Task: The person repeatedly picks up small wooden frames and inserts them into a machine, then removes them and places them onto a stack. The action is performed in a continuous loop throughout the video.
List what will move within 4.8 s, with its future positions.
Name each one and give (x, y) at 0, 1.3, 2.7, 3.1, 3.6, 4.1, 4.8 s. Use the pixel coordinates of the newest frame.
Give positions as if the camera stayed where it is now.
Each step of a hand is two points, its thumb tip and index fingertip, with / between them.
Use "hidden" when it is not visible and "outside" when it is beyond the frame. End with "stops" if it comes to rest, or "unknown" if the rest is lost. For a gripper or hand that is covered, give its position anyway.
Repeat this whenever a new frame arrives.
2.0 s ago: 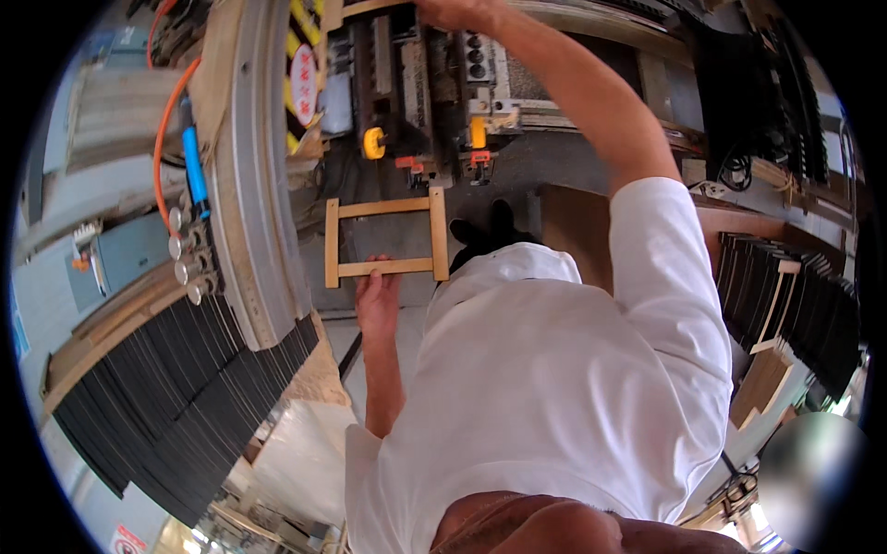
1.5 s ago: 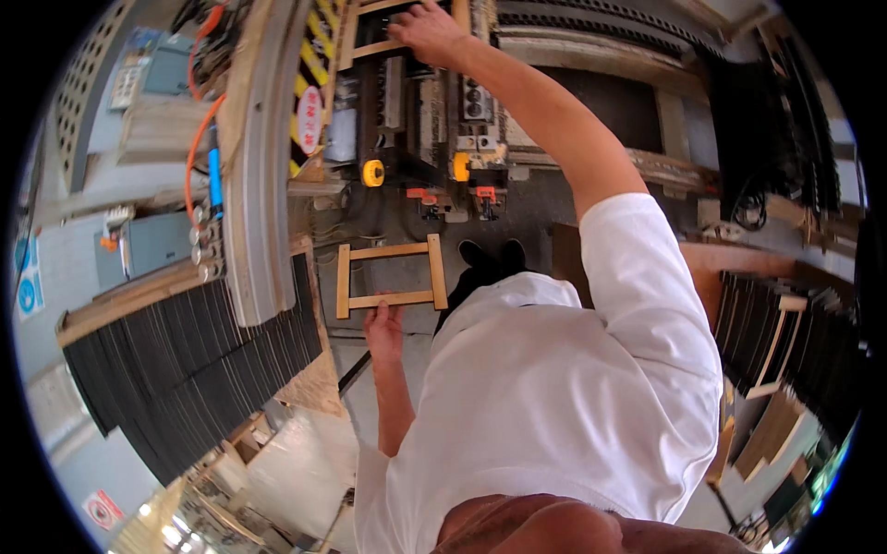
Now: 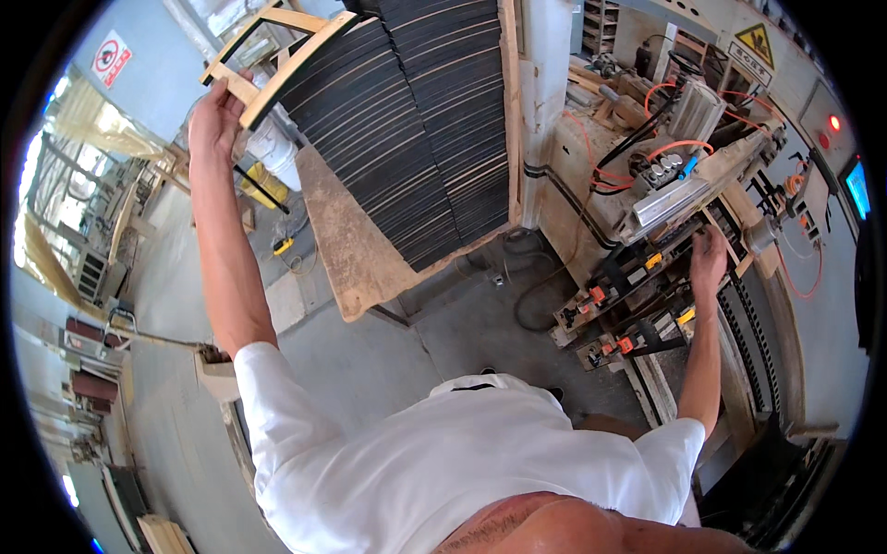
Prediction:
small wooden frame: (721, 238) (742, 253) (731, 235) (723, 259) (716, 255) (709, 299) (673, 298)
small wooden frame: outside outside (760, 437) (732, 275) (718, 253) (723, 236) (724, 234)
left hand: (222, 81)/(236, 75) (278, 93)/(268, 93) (707, 226)/(700, 233) (683, 272)/(684, 271) (679, 271)/(682, 267) (625, 318)/(631, 308) unknown
right hand: (699, 236)/(709, 227) (686, 422)/(694, 418) (724, 466)/(737, 465) (717, 310)/(722, 304) (708, 287)/(714, 278) (713, 259)/(714, 250) (715, 257)/(717, 251)

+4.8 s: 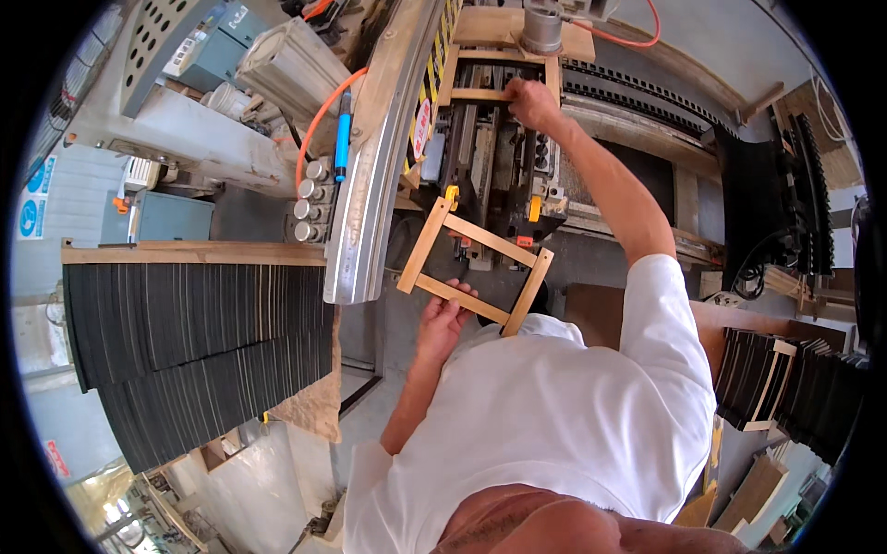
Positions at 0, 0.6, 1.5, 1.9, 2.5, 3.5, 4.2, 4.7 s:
small wooden frame: (483, 257) (457, 278) (448, 304) (382, 373) (140, 475) hidden hidden hidden
small wooden frame: (771, 385) (771, 385) (771, 385) (771, 385) (771, 385) (771, 385) (772, 377) (780, 341)
right hand: (515, 103)/(510, 96) (509, 99)/(502, 81) (509, 100)/(494, 70) (509, 96)/(491, 71) (483, 117)/(466, 96) (494, 302)/(494, 286) (759, 378)/(766, 379) (760, 361)/(766, 358)

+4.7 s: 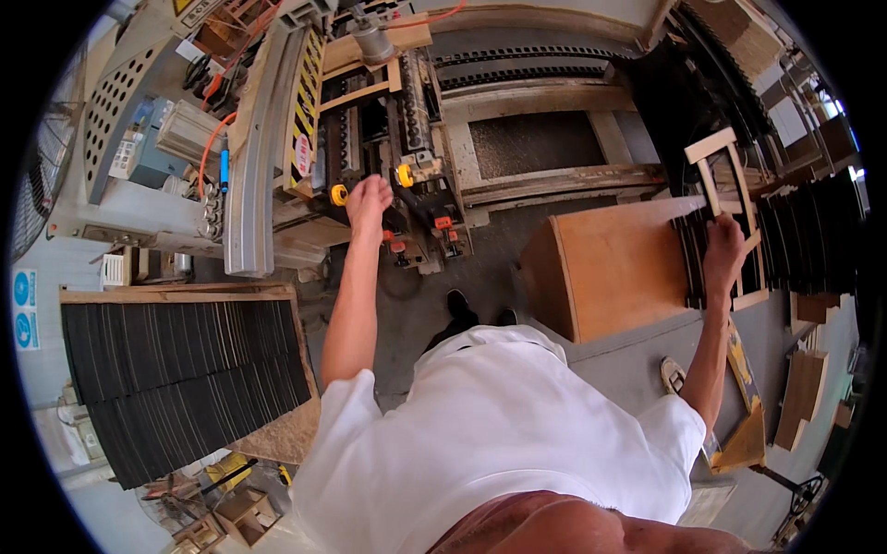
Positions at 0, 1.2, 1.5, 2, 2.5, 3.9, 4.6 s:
small wooden frame: (358, 80) (360, 131) (365, 151) (366, 224) (363, 259) (368, 289) (383, 285)
small wooden frame: (723, 191) (325, 121) (333, 102) (344, 87) (345, 88) (353, 83) (353, 86)
left hand: (374, 176)/(379, 176) (369, 159)/(368, 149) (368, 173)/(368, 164) (369, 267)/(366, 253) (364, 296)/(363, 284) (362, 313)/(365, 306) (376, 309)/(377, 304)
right hand: (714, 224)/(720, 219) (385, 150)/(378, 138) (382, 127)/(375, 119) (374, 110)/(367, 106) (376, 109)/(369, 105) (372, 100)/(358, 91) (358, 103)/(351, 97)

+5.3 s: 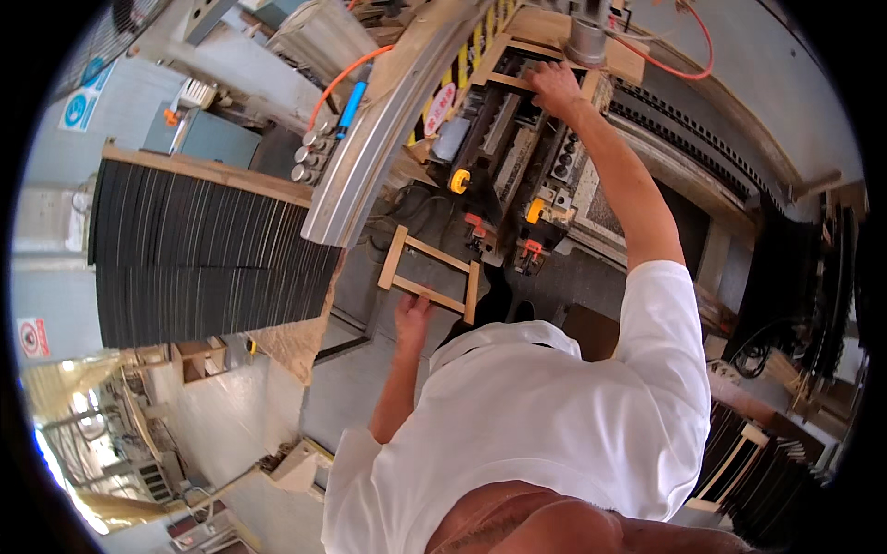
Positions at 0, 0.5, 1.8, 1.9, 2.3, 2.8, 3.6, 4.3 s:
small wooden frame: (431, 273) (343, 294) (89, 284) (89, 282) (89, 264) hidden hidden hidden
small wooden frame: (538, 69) (533, 70) (551, 77) (551, 77) (551, 77) (551, 77) (551, 77) (528, 97)
small wooden frame: (729, 467) (729, 467) (729, 467) (729, 467) (729, 467) (729, 467) (726, 470) (685, 290)
left hand: (425, 294)/(426, 287) (342, 336)/(336, 319) (84, 326)/(83, 316) (90, 306)/(81, 301) (113, 271)/(91, 259) (92, 299)/(81, 294) (516, 176)/(519, 173) (500, 98)/(512, 102)
right hand: (540, 95)/(532, 78) (542, 97)/(540, 81) (492, 245)/(499, 240) (490, 248)/(497, 245) (489, 277)/(495, 275) (595, 297)/(599, 291) (708, 474)/(715, 472) (650, 313)/(652, 308)

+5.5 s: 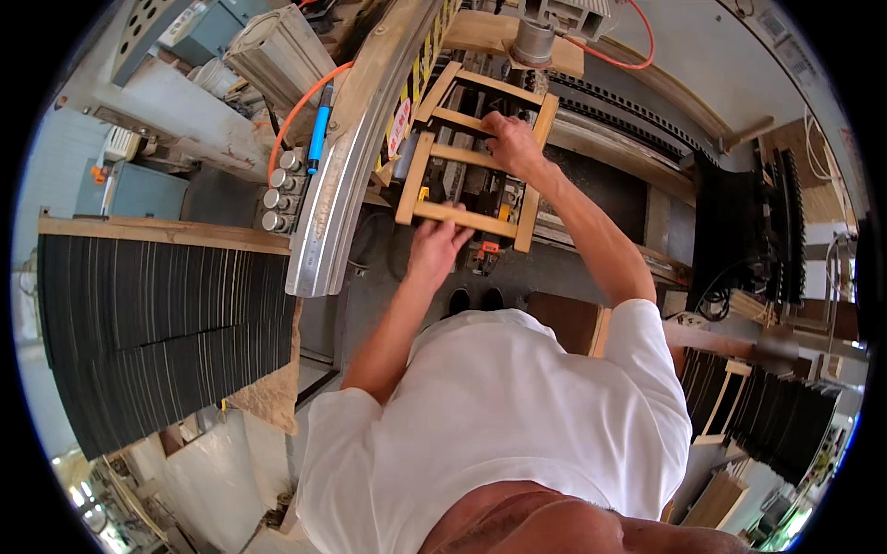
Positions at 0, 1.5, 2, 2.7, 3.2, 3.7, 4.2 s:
small wooden frame: (468, 190) (411, 294) (417, 301) (389, 321) (360, 347) (172, 521) (57, 371)
small wooden frame: (485, 108) (485, 76) (478, 71) (478, 68) (474, 68) (486, 68) (475, 74)
left hand: (448, 219)/(451, 204) (393, 320)/(391, 307) (408, 318)/(407, 310) (391, 333)/(388, 325) (370, 355)/(360, 341) (176, 532)/(162, 511) (60, 406)/(63, 397)
right hand: (490, 141)/(486, 125) (488, 97)/(480, 79) (487, 98)/(473, 71) (493, 94)/(474, 65) (496, 93)/(480, 65) (492, 85)/(489, 54) (463, 213)/(465, 204)

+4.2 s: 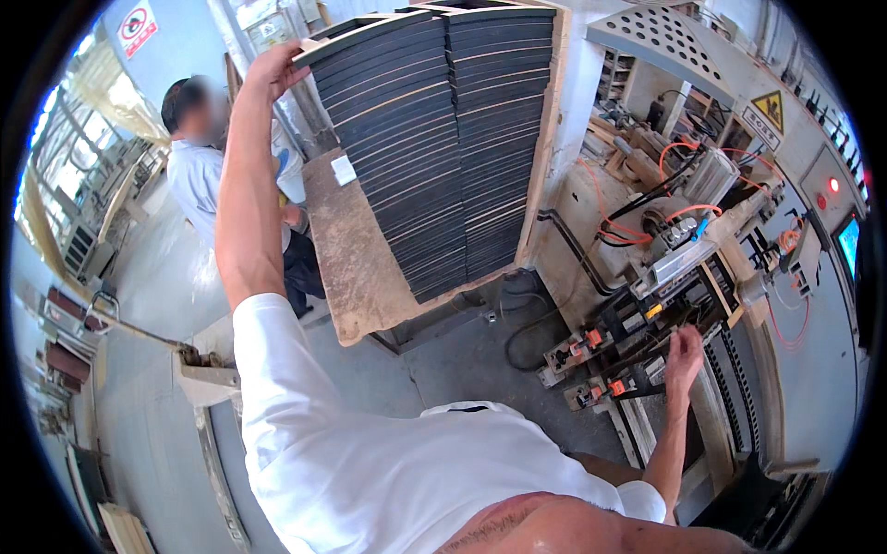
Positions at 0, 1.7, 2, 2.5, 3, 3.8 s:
small wooden frame: (721, 289) (721, 289) (721, 289) (721, 289) (716, 283) (702, 309)
small wooden frame: outside outside outside outside (732, 505) (714, 307)
left hand: (296, 40)/(304, 45) (353, 54)/(342, 38) (508, 137)/(507, 130) (654, 337)/(650, 338) (705, 275)/(694, 281) (681, 317)/(685, 316)
right hand: (678, 336)/(683, 332) (602, 426)/(605, 426) (700, 502)/(710, 500) outside (692, 528)/(703, 526) (695, 337)/(702, 329)

